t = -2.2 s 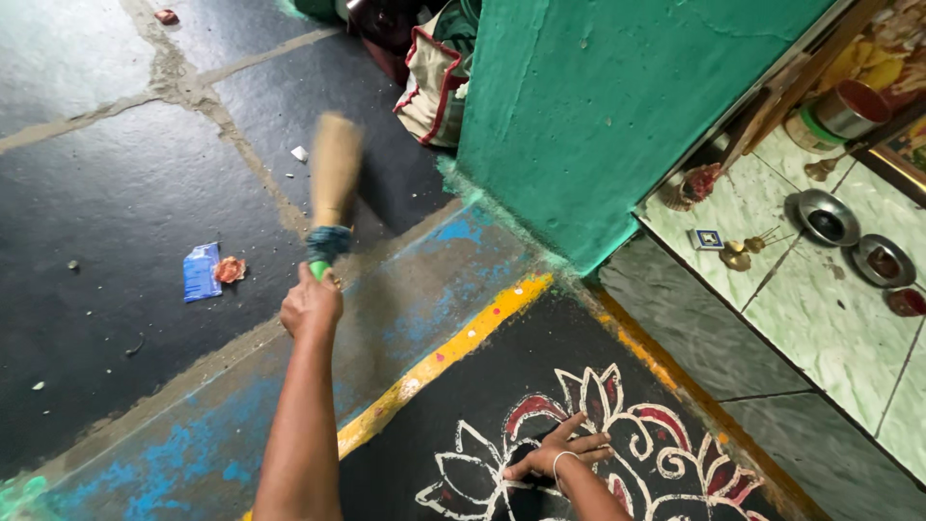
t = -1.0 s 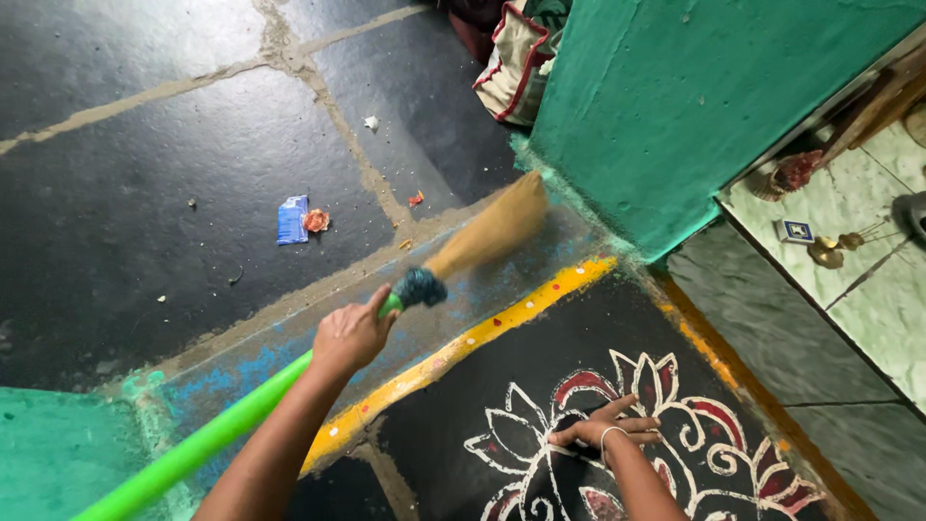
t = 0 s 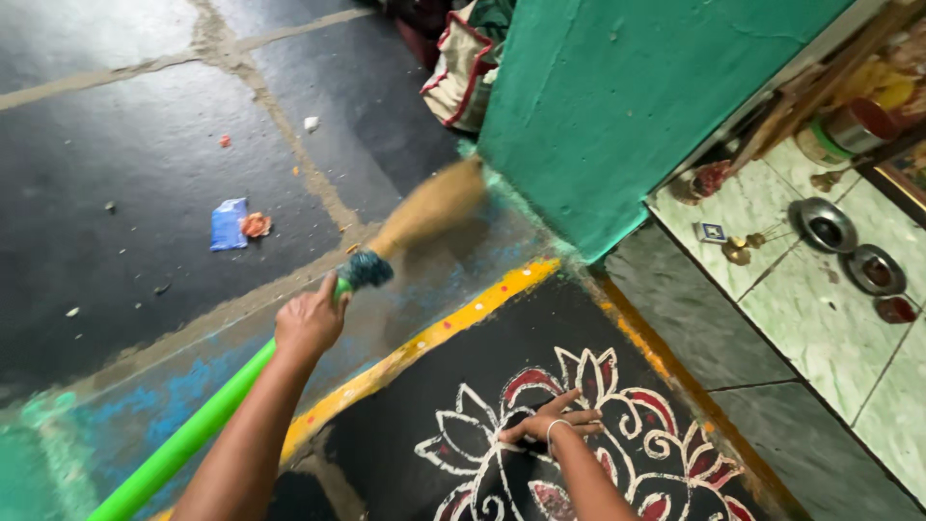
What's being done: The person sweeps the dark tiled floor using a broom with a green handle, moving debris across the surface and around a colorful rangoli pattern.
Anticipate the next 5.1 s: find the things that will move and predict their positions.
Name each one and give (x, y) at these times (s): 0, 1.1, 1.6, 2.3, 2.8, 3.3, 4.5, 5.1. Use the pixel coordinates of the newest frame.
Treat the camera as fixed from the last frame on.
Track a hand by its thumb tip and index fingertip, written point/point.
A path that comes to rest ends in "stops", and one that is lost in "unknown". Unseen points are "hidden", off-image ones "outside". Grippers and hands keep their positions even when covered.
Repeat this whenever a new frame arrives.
grass broom with green handle: (343, 285) (291, 349) (192, 188) (345, 165) (262, 151) (248, 228) (306, 135) (359, 146)
left hand: (345, 295)/(330, 275) (291, 352)/(278, 336) (195, 209)/(209, 198) (186, 486)/(130, 454) (220, 479)/(166, 447) (213, 411)/(149, 408) (235, 392)/(140, 375) (242, 399)/(152, 381)
right hand: (503, 433)/(582, 395) (437, 400)/(464, 362) (177, 285)/(197, 243) (339, 193)/(367, 167) (260, 185)/(287, 165) (246, 241)/(258, 216) (317, 160)/(334, 134) (362, 168)/(381, 136)

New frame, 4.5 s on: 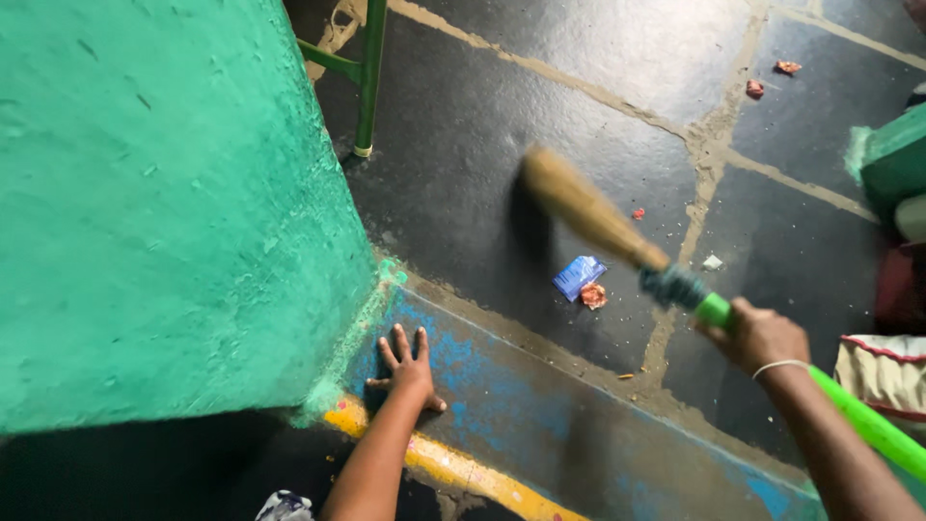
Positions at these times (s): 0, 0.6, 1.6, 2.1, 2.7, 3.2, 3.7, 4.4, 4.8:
grass broom with green handle: (709, 307) (770, 404) (848, 407) (841, 404) (771, 426) (818, 473) (847, 491) (682, 391) (688, 346)
blue sachet wrapper: (579, 276) (579, 276) (579, 276) (723, 245) stops
wilted orange flower: (593, 295) hidden hidden (677, 181) stops
left hand: (445, 408)/(420, 327) (442, 410)/(419, 333) (439, 419)/(420, 335) (437, 420)/(417, 335) (437, 420)/(418, 334) (438, 420)/(420, 335) (435, 421)/(423, 337) (483, 470)/(498, 380) (482, 453)/(501, 372)
right hand: (695, 335)/(733, 329) (753, 429)/(804, 417) (832, 461)/(903, 459) (824, 446)/(895, 458) (789, 454)/(837, 452) (844, 502)/(892, 486) outside (700, 416)/(737, 416) (686, 370)/(724, 383)

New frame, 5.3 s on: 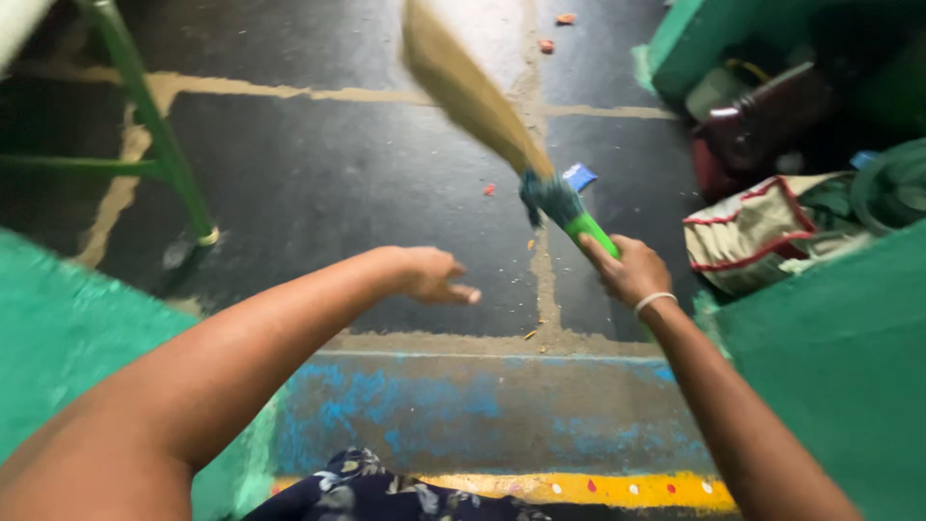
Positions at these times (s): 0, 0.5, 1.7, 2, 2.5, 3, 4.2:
grass broom with green handle: (580, 226) (443, 181) (401, 265) (394, 290) (377, 257) (389, 255) (446, 267)
left hand: (476, 303)/(461, 272) (459, 202)/(440, 180) (406, 286)/(390, 268) (404, 303)/(392, 282) (385, 279)/(365, 261) (399, 276)/(380, 256) (453, 285)/(437, 269)
right hand: (580, 241)/(596, 263) (591, 320)/(607, 302) (622, 441)/(678, 419) stops

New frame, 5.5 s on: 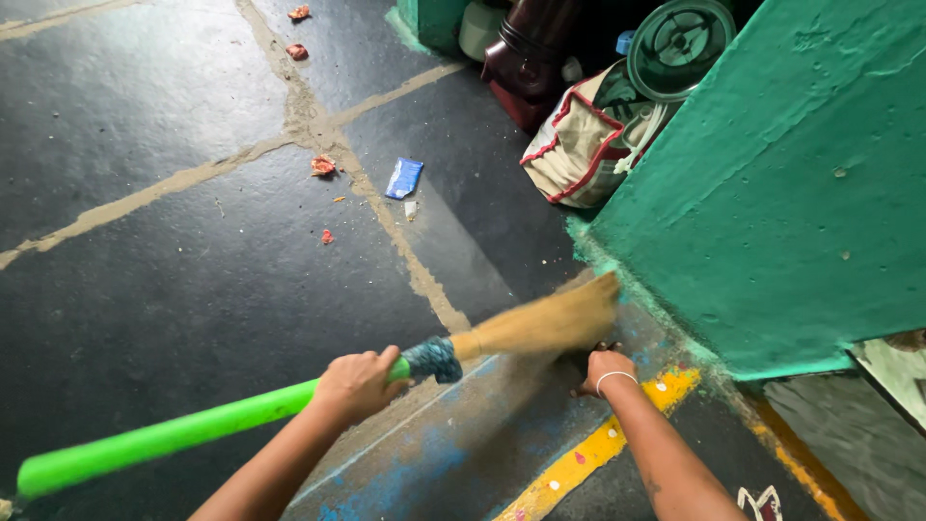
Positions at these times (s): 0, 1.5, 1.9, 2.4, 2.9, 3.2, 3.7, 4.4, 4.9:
grass broom with green handle: (396, 369) (393, 322) (391, 317) (385, 306) (506, 253) (481, 288) (506, 232) (490, 158) (468, 100)
blue sachet wrapper: (404, 178) (404, 178) (404, 178) (404, 178) (404, 178) (370, 181) stops
left hand: (403, 376)/(380, 359) (411, 331)/(383, 327) (408, 323)/(380, 324) (399, 305)/(380, 304) (407, 283)/(403, 284) (366, 399)/(321, 355) (369, 405)/(306, 349) (378, 411)/(305, 361) (382, 415)/(309, 362)
right hand: (573, 396)/(602, 353) (577, 394)/(598, 366) (576, 394)/(600, 365) (501, 374)/(518, 345) (477, 301)/(493, 303) (477, 342)/(485, 342) (501, 269)/(505, 276) (489, 190)/(492, 198) (458, 136)/(462, 140)

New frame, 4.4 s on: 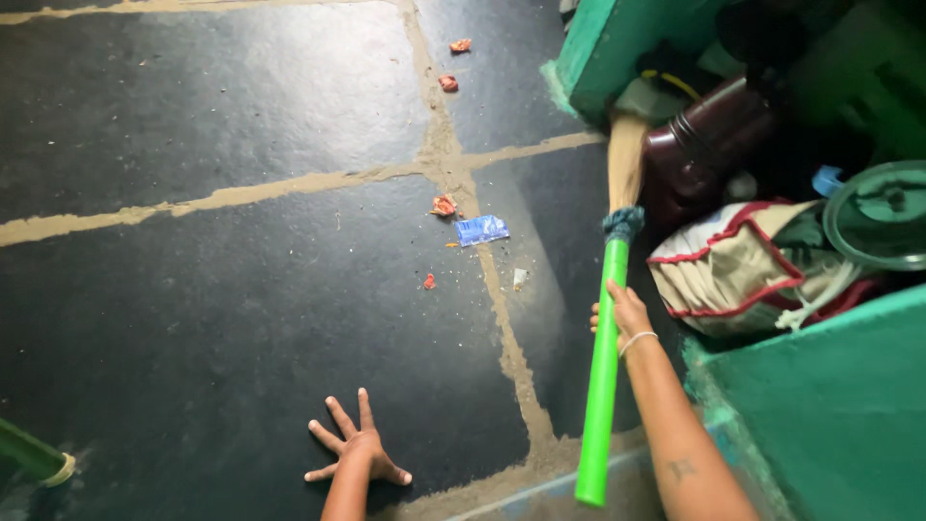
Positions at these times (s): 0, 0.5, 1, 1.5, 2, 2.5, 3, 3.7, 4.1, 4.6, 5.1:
grass broom with green handle: (616, 250) (616, 187) (611, 235) (597, 232) (571, 241) (575, 272) (569, 230) (591, 225) (565, 271) (565, 306) (582, 383)
right hand: (604, 283)/(602, 290) (591, 219)/(593, 223) (602, 271)/(613, 256) (596, 264)/(599, 252) (585, 282)/(589, 267) (561, 310)/(563, 300) (574, 261)/(569, 256) (593, 250)/(587, 248) (567, 300)/(568, 296) (563, 339)/(562, 334) (566, 432)/(559, 437)

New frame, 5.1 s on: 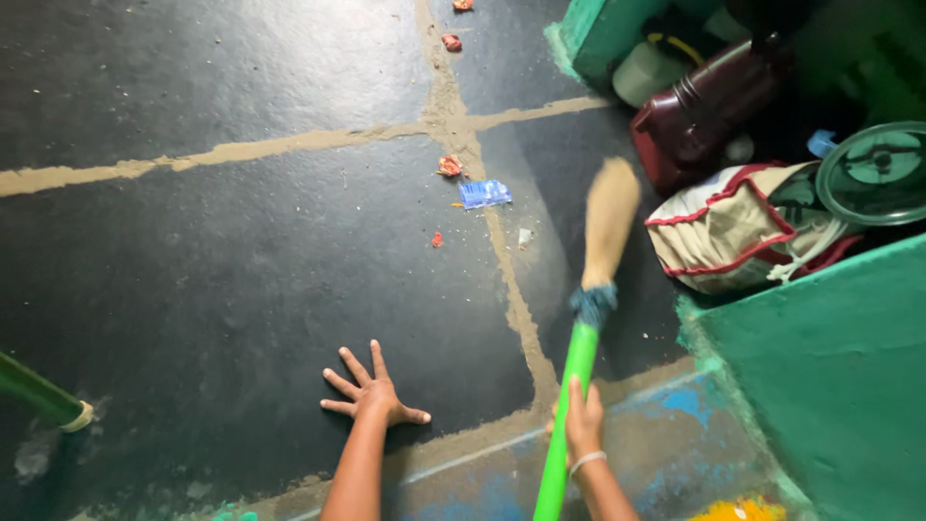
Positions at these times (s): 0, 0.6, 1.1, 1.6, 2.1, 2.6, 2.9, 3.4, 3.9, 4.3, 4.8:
grass broom with green handle: (586, 333) (547, 289) (528, 296) (567, 251) (532, 224) (582, 203) (577, 207) (564, 291) (604, 284) (588, 295) (488, 233)
wilted orange flower: (450, 166) (354, 141) stops
small white scrap: (524, 236) (312, 175) (302, 174) stops
left hand: (429, 421)/(369, 342) (430, 422)/(371, 343) (429, 423)/(370, 344) (426, 423)/(366, 344) (431, 426)/(369, 348) (429, 424)/(369, 344) (431, 424)/(370, 346) (428, 422)/(368, 343) (429, 420)/(369, 343) (422, 419)/(372, 343) (493, 267)/(483, 269)
right hand: (569, 378)/(562, 383) (546, 335)/(539, 350) (544, 340)/(541, 354) (583, 292)/(582, 303) (555, 260)/(552, 269) (596, 239)/(592, 252) (592, 234)/(587, 248) (564, 322)/(557, 338) (598, 312)/(583, 329) (592, 339)/(582, 355) (500, 294)/(485, 301)

